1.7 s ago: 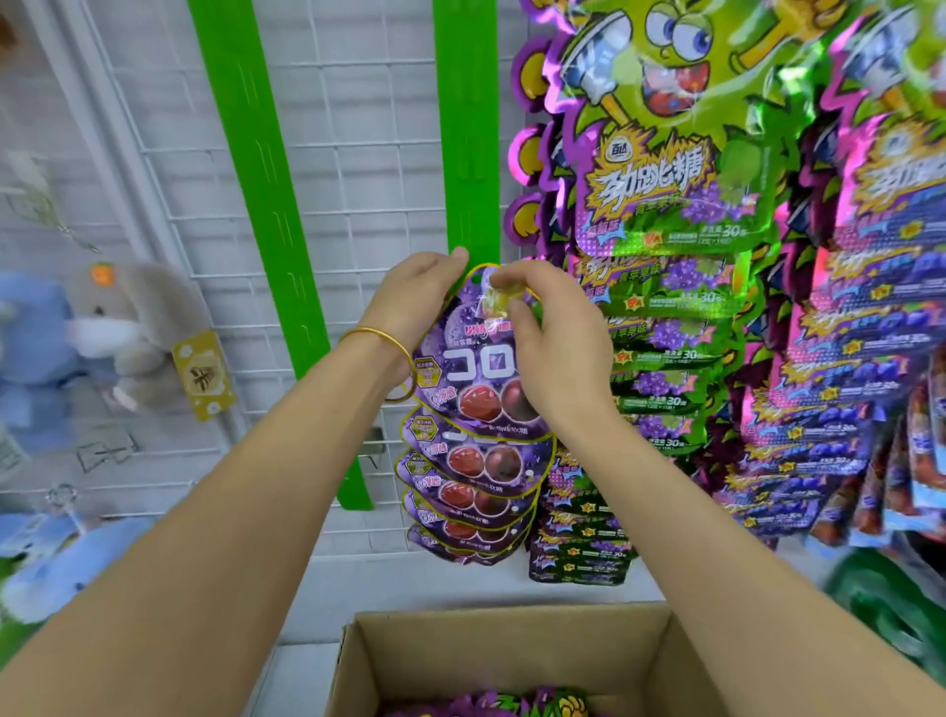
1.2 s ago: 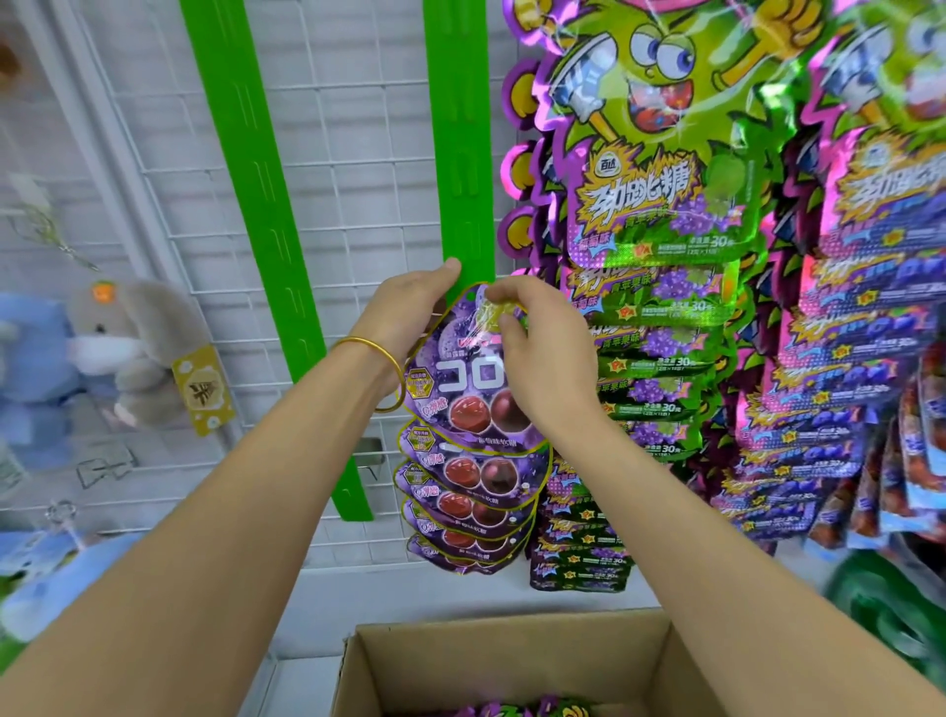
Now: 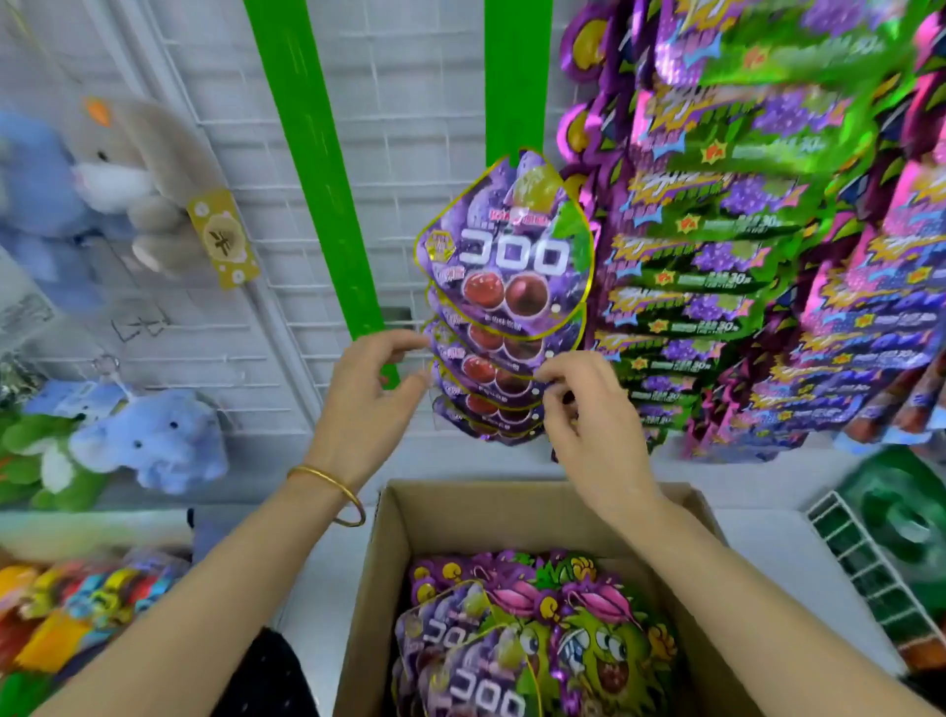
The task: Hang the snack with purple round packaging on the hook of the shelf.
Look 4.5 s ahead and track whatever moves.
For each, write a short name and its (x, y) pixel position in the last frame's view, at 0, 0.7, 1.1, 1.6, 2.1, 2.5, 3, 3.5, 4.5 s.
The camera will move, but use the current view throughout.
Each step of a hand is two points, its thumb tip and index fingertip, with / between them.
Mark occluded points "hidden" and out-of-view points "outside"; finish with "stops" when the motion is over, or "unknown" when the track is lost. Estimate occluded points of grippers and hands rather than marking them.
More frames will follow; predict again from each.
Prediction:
purple round grape gummy pouch: (479, 680) (473, 689) (502, 545) (566, 263) (534, 129) (519, 156) (509, 184) (513, 239) (513, 239)
purple round grape gummy pouch: (440, 627) (440, 627) (440, 627) hidden hidden hidden hidden (449, 659) (490, 557)
left hand: (431, 366)/(434, 340) (444, 490)/(450, 482) (492, 505)/(478, 522) (496, 70)/(494, 89) outside/(508, 36) outside/(511, 40) (426, 201)/(419, 183) (426, 471)/(437, 459) (472, 513)/(470, 510)
right hand: (552, 394)/(535, 375) (501, 649)/(504, 646) (522, 500)/(525, 498) (574, 207)/(577, 156) (564, 38)/(550, 13) (552, 64)/(542, 39) (590, 228)/(568, 189) (482, 636)/(496, 628) (530, 524)/(531, 534)

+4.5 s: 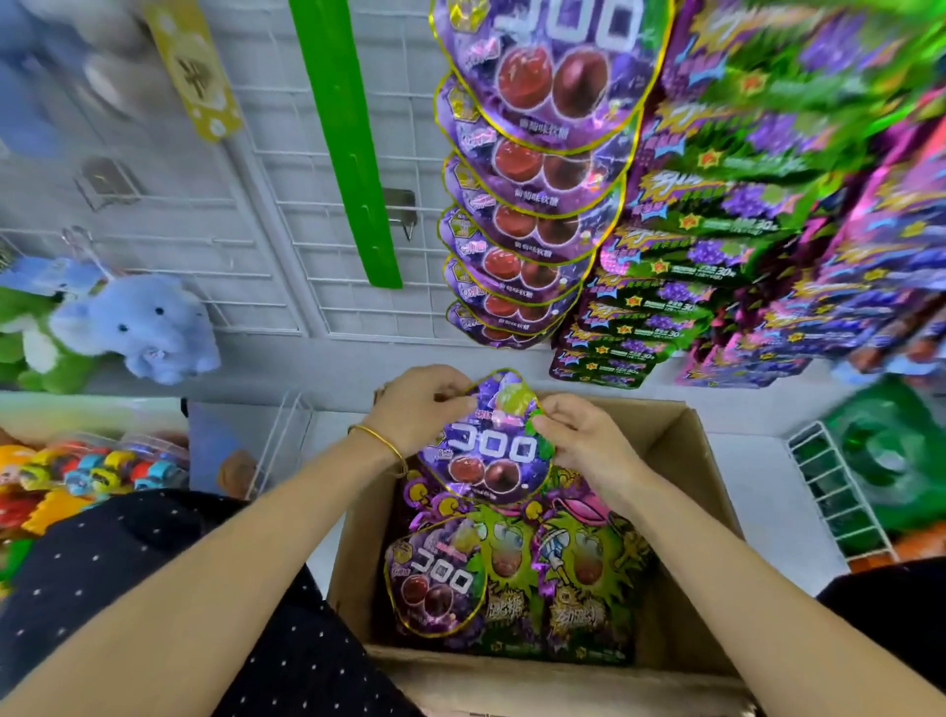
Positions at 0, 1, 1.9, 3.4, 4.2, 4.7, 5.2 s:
purple round grape gummy pouch: (491, 441) outside outside hidden outside stops
purple round grape gummy pouch: (438, 574) hidden hidden (508, 526) (503, 432) (620, 82) outside
left hand: (473, 404)/(470, 401) outside outside (456, 410)/(466, 400) (477, 400)/(482, 387) outside outside
right hand: (530, 418)/(530, 426) outside outside (539, 490)/(551, 492) (540, 403)/(545, 406) (635, 44)/(661, 16) outside

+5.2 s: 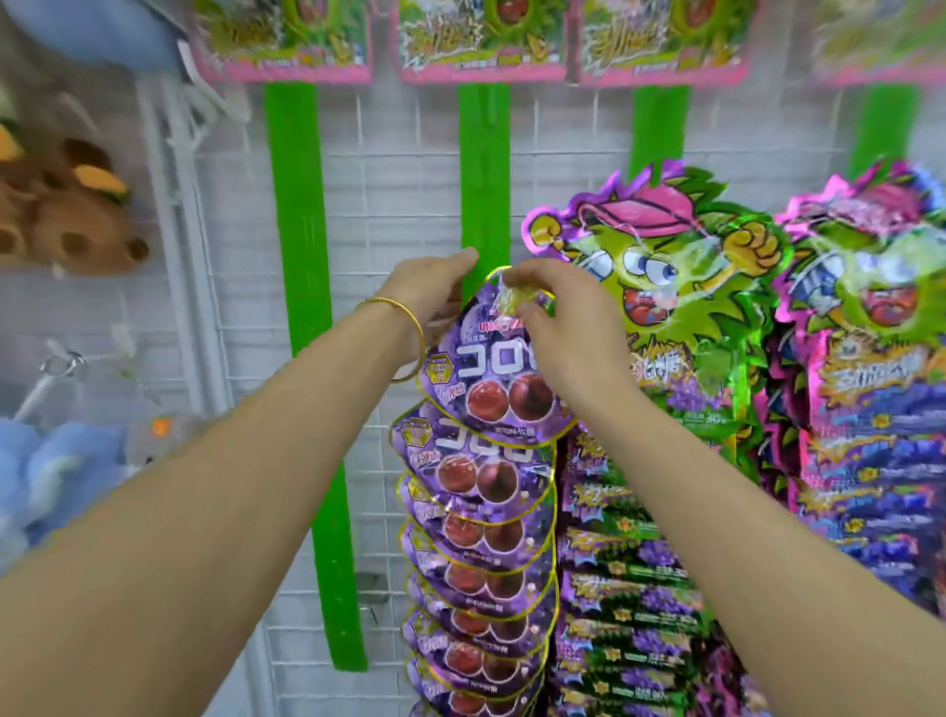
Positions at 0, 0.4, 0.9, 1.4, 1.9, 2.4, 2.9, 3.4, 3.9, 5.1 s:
purple round grape gummy pouch: (495, 362) (482, 354) (483, 351) (482, 363) (467, 383) hidden hidden hidden (469, 416) (469, 416)
dark purple round gummy pouch: hidden hidden hidden hidden hidden outside outside outside outside (488, 301)
left hand: (479, 253)/(473, 277) (479, 254)/(480, 283) (474, 255)/(474, 284) (472, 259)/(474, 288) (400, 406)/(399, 368) outside outside outside (465, 689)/(450, 696) (477, 197)/(474, 219)
right hand: (524, 300)/(502, 270) (512, 297)/(494, 268) (511, 289)/(497, 257) (512, 304)/(497, 275) (541, 439)/(517, 399) outside outside outside (500, 670)/(510, 659) (504, 232)/(490, 208)

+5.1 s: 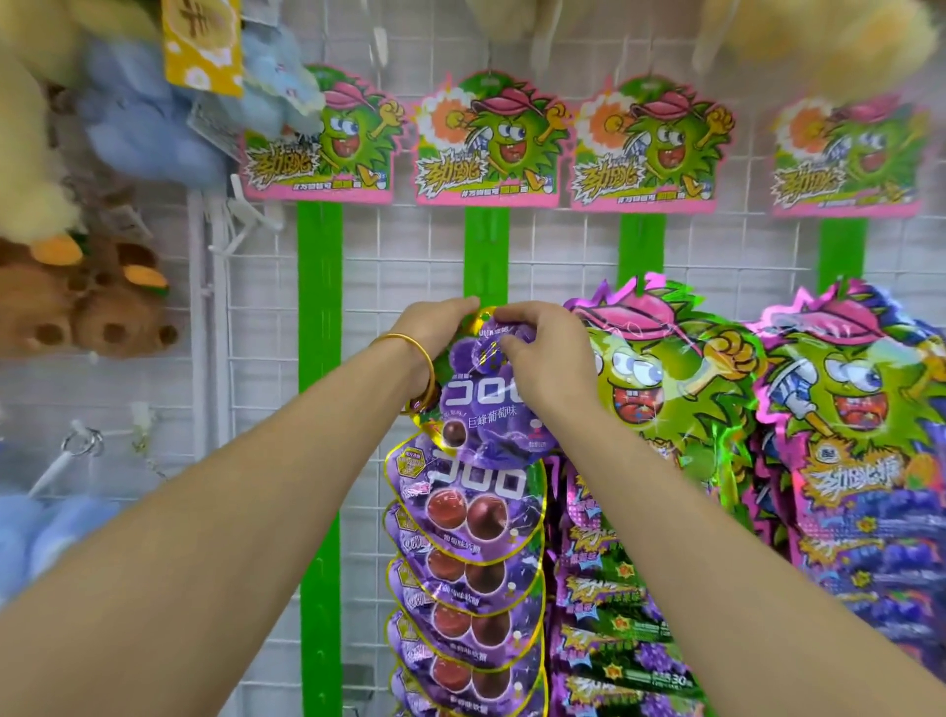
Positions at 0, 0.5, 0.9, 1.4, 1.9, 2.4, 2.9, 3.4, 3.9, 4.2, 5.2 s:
dark purple round gummy pouch: (488, 390) (479, 422) (479, 425) (486, 459) stops
left hand: (480, 299)/(476, 319) (475, 331)/(476, 342) (424, 417)/(413, 379) outside outside outside outside outside outside (326, 707)/(316, 695) outside
right hand: (503, 332)/(491, 308) (504, 371)/(491, 341) (546, 431)/(535, 399) outside outside outside outside outside outside outside outside

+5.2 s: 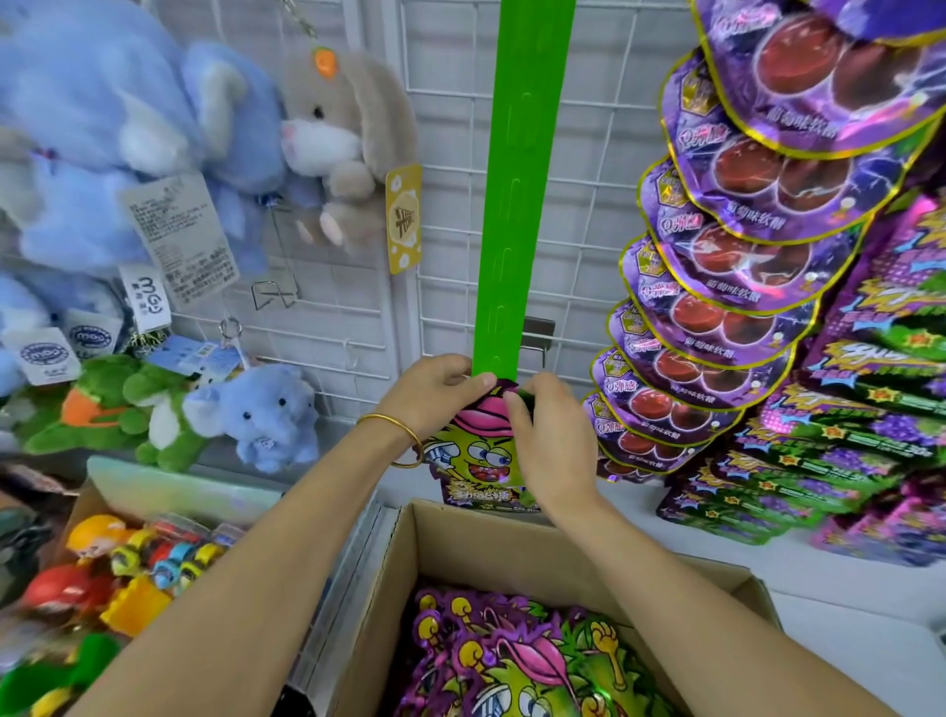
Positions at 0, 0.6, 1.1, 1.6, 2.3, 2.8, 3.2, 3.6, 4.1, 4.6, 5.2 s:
green monster candy packet: (482, 449) (487, 467) (521, 500) stops
green monster candy packet: (554, 683) (554, 683) (554, 683) outside (537, 605) (510, 416) (502, 418) (491, 419) (488, 427) (492, 415) (492, 415)
green monster candy packet: hidden hidden hidden hidden (611, 697) (611, 697) (611, 697) (611, 697) (611, 697) (611, 697) outside
left hand: (492, 372)/(472, 394) (481, 401)/(495, 384) (491, 496)/(487, 443) (486, 484)/(486, 445) (525, 529)/(512, 531) (505, 301)/(494, 291) (509, 308)/(487, 323) (499, 304)/(483, 325) (463, 384)/(457, 331) (475, 486)/(476, 446) (485, 496)/(489, 465)
right hand: (510, 386)/(524, 395) (512, 417)/(523, 414) (578, 675)/(578, 622) (545, 676)/(561, 610) (540, 529)/(542, 532) (530, 366)/(525, 357) (529, 340)/(538, 338) (518, 346)/(537, 343) (518, 402)/(529, 358) (534, 673)/(544, 625) (579, 704)/(606, 616)

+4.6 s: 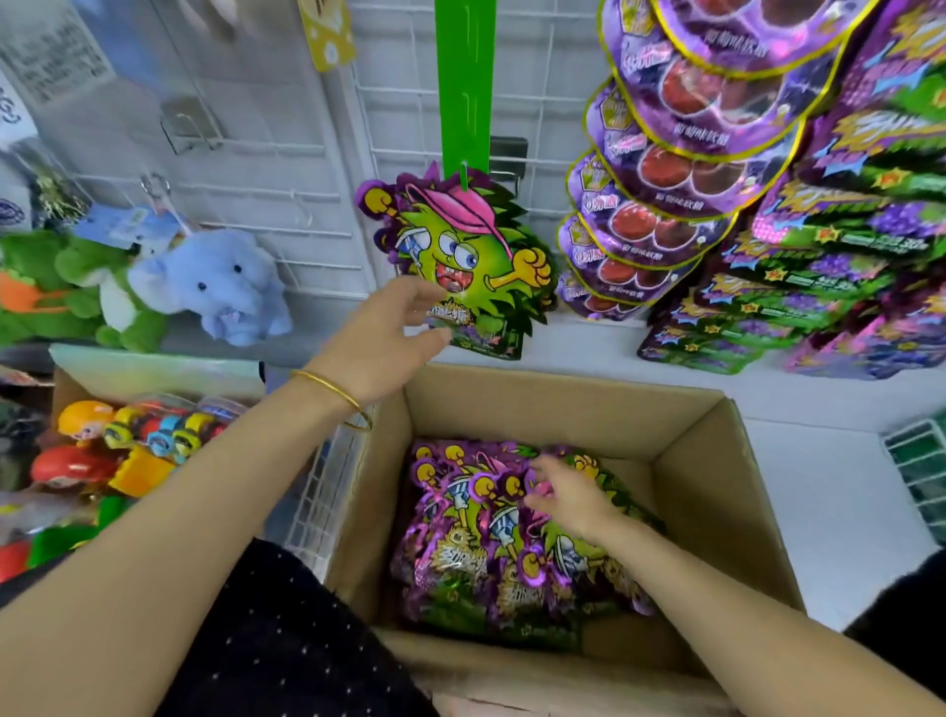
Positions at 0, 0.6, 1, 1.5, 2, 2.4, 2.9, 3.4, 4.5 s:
green monster candy packet: (584, 547) (574, 530) (584, 550) (584, 551) (534, 428) (479, 324) (466, 213) (460, 214) (469, 224)
left hand: (449, 324)/(448, 286) (462, 337)/(465, 309) (484, 338)/(484, 312) (484, 351)/(486, 327) (501, 374)/(492, 366) (462, 276)/(451, 273) (468, 46)/(460, 63) (482, 20)/(459, 101) (469, 307)/(469, 261)
right hand: (523, 495)/(531, 459) (564, 516)/(588, 449) (567, 527)/(599, 460) (578, 511)/(579, 496) (578, 381)/(580, 370) (498, 246)/(495, 238) (500, 99)/(499, 92) (498, 87)/(515, 90) (577, 333)/(560, 301)

